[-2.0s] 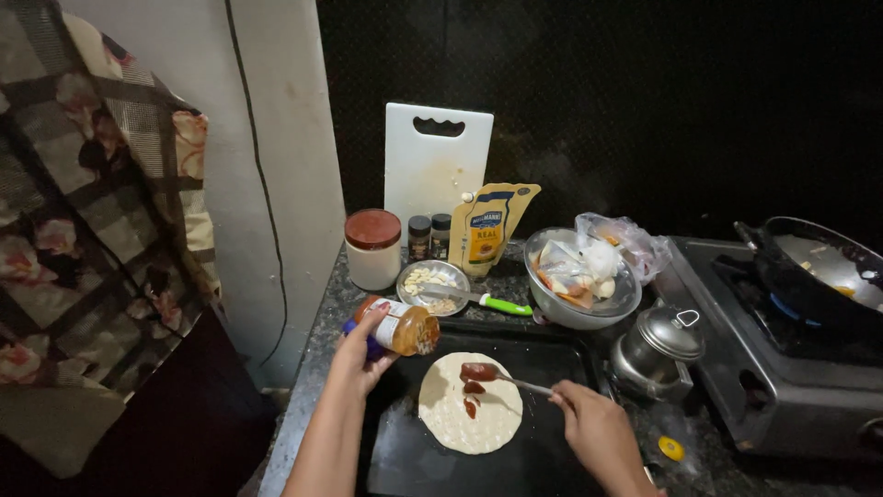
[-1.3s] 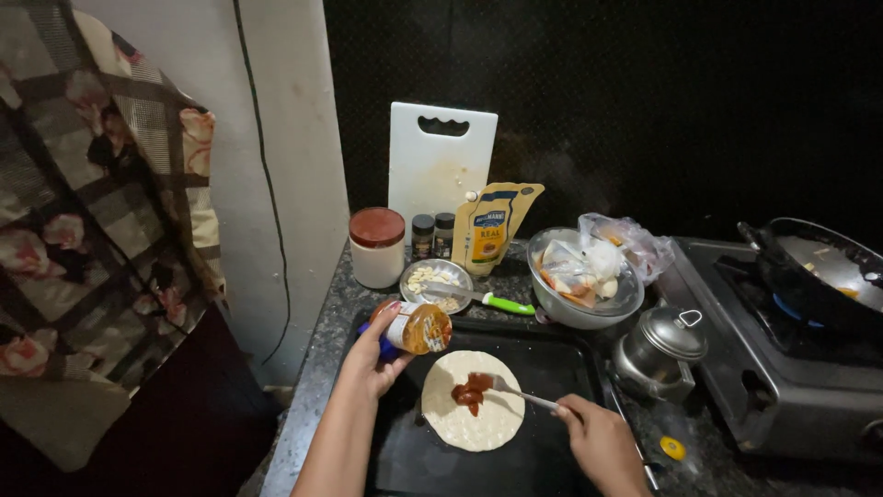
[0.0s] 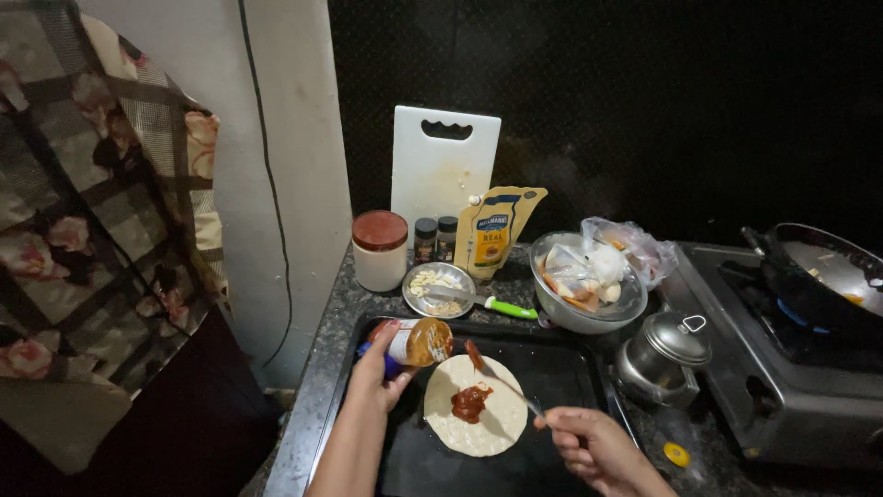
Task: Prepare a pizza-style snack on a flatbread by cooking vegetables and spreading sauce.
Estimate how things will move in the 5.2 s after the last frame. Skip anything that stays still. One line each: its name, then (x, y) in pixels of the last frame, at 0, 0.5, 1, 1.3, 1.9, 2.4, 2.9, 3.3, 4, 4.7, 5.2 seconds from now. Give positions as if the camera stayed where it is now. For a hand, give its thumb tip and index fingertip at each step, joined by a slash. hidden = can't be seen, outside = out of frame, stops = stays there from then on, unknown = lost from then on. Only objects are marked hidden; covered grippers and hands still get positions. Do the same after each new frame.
glass sauce jar: (414, 342) (450, 336) (445, 331) (437, 331) (408, 343) (404, 349) (405, 351) (403, 353) (456, 345) (452, 346) (436, 339)
blue jar lid: (381, 362) (428, 369) (429, 364) (421, 365) (380, 371) (377, 378) (374, 378) (373, 379) (436, 382) (435, 380) (417, 373)
metal fork: (508, 387) (507, 346) (499, 346) (507, 359) (511, 434) (531, 416) (511, 429) (507, 418) (511, 353) (508, 359) (533, 367)
left hand: (393, 325)/(395, 328) (426, 323)/(442, 333) (420, 320)/(436, 327) (411, 320)/(426, 326) (381, 331)/(387, 328) (379, 336)/(385, 334) (381, 338)/(385, 340) (379, 341)/(382, 339) (426, 336)/(445, 346) (425, 333)/(445, 341) (408, 331)/(424, 337)
right hand: (555, 419)/(542, 429) (539, 378)/(525, 386) (530, 406)/(527, 369) (545, 412)/(541, 377) (548, 457)/(536, 453) (558, 441)/(549, 434) (540, 454)/(533, 450) (550, 447)/(531, 449) (544, 395)/(533, 384) (543, 408)/(538, 383) (574, 405)/(568, 388)

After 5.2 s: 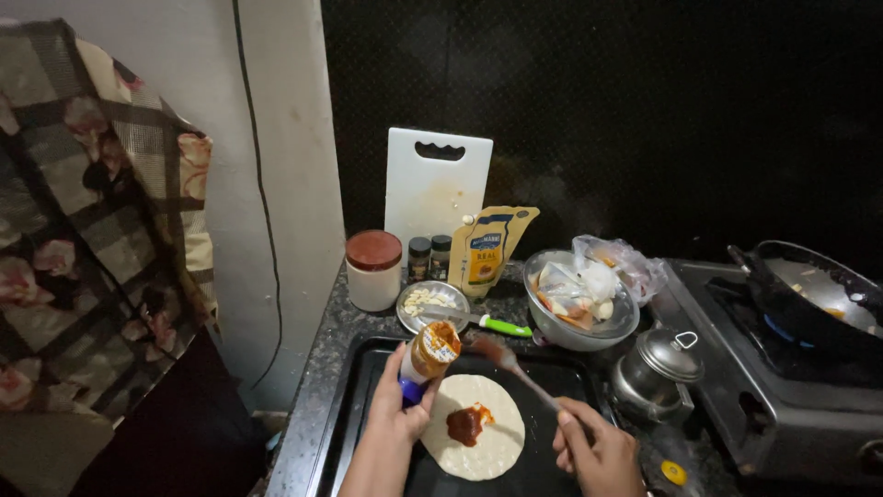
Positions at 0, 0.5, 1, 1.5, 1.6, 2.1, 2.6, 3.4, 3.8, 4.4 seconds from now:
glass sauce jar: (429, 353) (421, 356) (411, 359) (414, 360) (420, 362) (476, 342) (480, 350) (503, 370) (497, 345) (489, 328)
blue jar lid: (411, 388) (401, 390) (392, 392) (393, 394) (399, 396) (442, 383) (458, 318) (474, 324) (481, 297) (487, 280)
metal fork: (526, 378) (512, 422) (496, 425) (510, 421) (509, 421) (506, 414) stops
left hand: (401, 346)/(417, 352) (391, 345)/(404, 348) (383, 348)/(394, 350) (384, 350)/(397, 354) (390, 348)/(403, 352) (438, 335)/(465, 364) (479, 302)/(454, 322) (464, 263)/(480, 313) (463, 253)/(496, 283) (497, 260)/(503, 268)
right hand: (567, 415)/(561, 398) (546, 436)/(538, 436) (525, 430)/(520, 433) (543, 430)/(538, 442) (545, 430)/(548, 434) (465, 365)/(486, 313) (473, 383)/(483, 320) (510, 338)/(472, 357) (507, 310)/(467, 324) (486, 307)/(480, 298)

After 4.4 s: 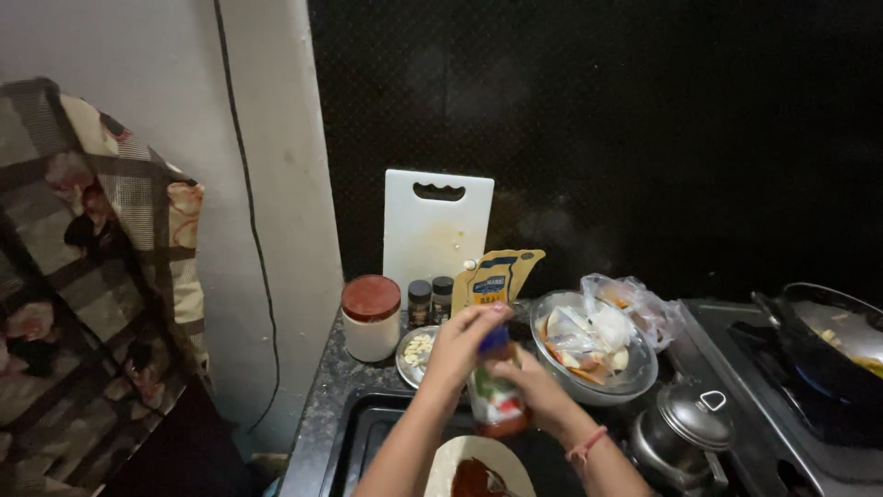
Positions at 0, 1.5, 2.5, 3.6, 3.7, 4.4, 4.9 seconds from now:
glass sauce jar: (497, 388) (494, 351) stops
metal fork: (497, 491) outside (530, 496) outside outside outside outside
left hand: (503, 317)/(510, 324) (419, 447)/(423, 437) (421, 460)/(421, 443) stops
right hand: (493, 366)/(485, 352) outside outside/(541, 482) outside/(542, 496) outside outside/(526, 485) (534, 496)/(500, 487)

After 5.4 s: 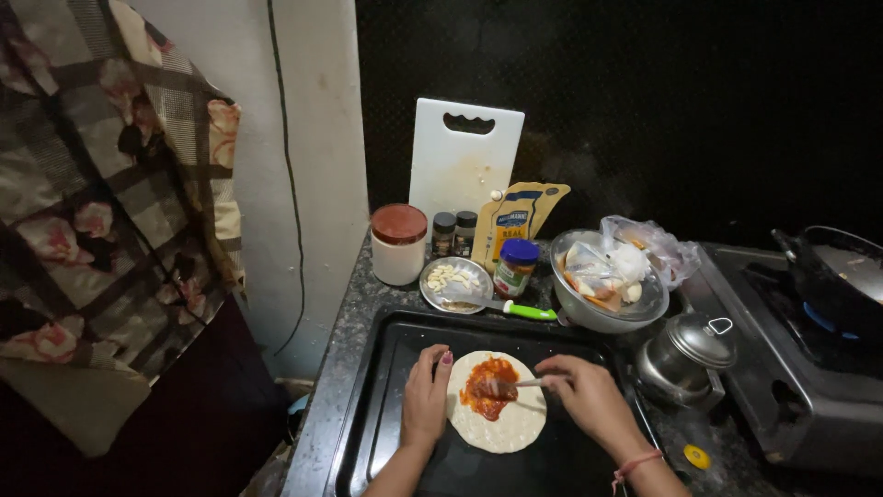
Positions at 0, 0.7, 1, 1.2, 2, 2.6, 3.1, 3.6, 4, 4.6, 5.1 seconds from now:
metal fork: (523, 384) (544, 383) (542, 377) (559, 370) (555, 380) (554, 386) (554, 415) (553, 415) (536, 413) (510, 364) (506, 380)
right hand: (549, 380)/(542, 368) (575, 369)/(573, 370) (579, 363)/(576, 363) (598, 364)/(592, 363) (590, 378)/(591, 378) (589, 382)/(589, 382) (588, 403)/(586, 403) (588, 404)/(583, 407) (566, 395)/(563, 395) (535, 357)/(532, 355) (538, 369)/(535, 370)

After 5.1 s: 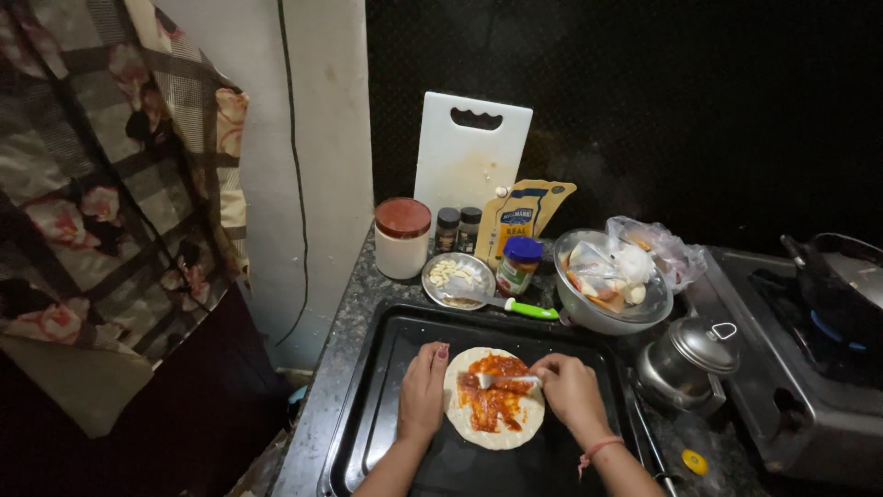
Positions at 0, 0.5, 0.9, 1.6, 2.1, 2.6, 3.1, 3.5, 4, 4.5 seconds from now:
metal fork: (506, 380) (495, 370) (526, 370) (563, 416) (573, 420) (577, 396) (571, 412) (558, 422) (543, 432) (534, 416)
right hand: (538, 370)/(535, 371) (531, 355)/(527, 354) (563, 362)/(560, 360) (597, 410)/(595, 408) (615, 422)/(611, 422) (622, 403)/(616, 393) (625, 436)/(615, 412) (605, 436)/(594, 422) (585, 431)/(576, 425) (576, 406)/(571, 400)

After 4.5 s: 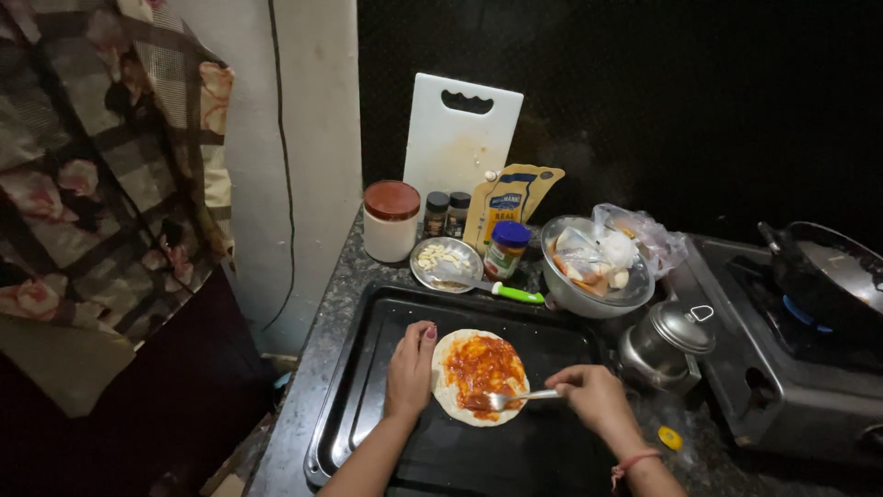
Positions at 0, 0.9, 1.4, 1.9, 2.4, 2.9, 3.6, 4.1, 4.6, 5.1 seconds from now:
metal fork: (519, 398) (533, 393) (553, 395) (502, 384) (488, 370) (489, 348) (518, 334) (522, 341) (490, 374) (481, 358)
right hand: (559, 388)/(554, 382) (571, 381)/(564, 379) (590, 376)/(585, 373) (530, 360)/(524, 359) (516, 344)/(508, 343) (519, 329)/(515, 326) (551, 322)/(548, 320) (554, 333)/(549, 330) (526, 359)/(519, 355) (510, 337)/(505, 335)

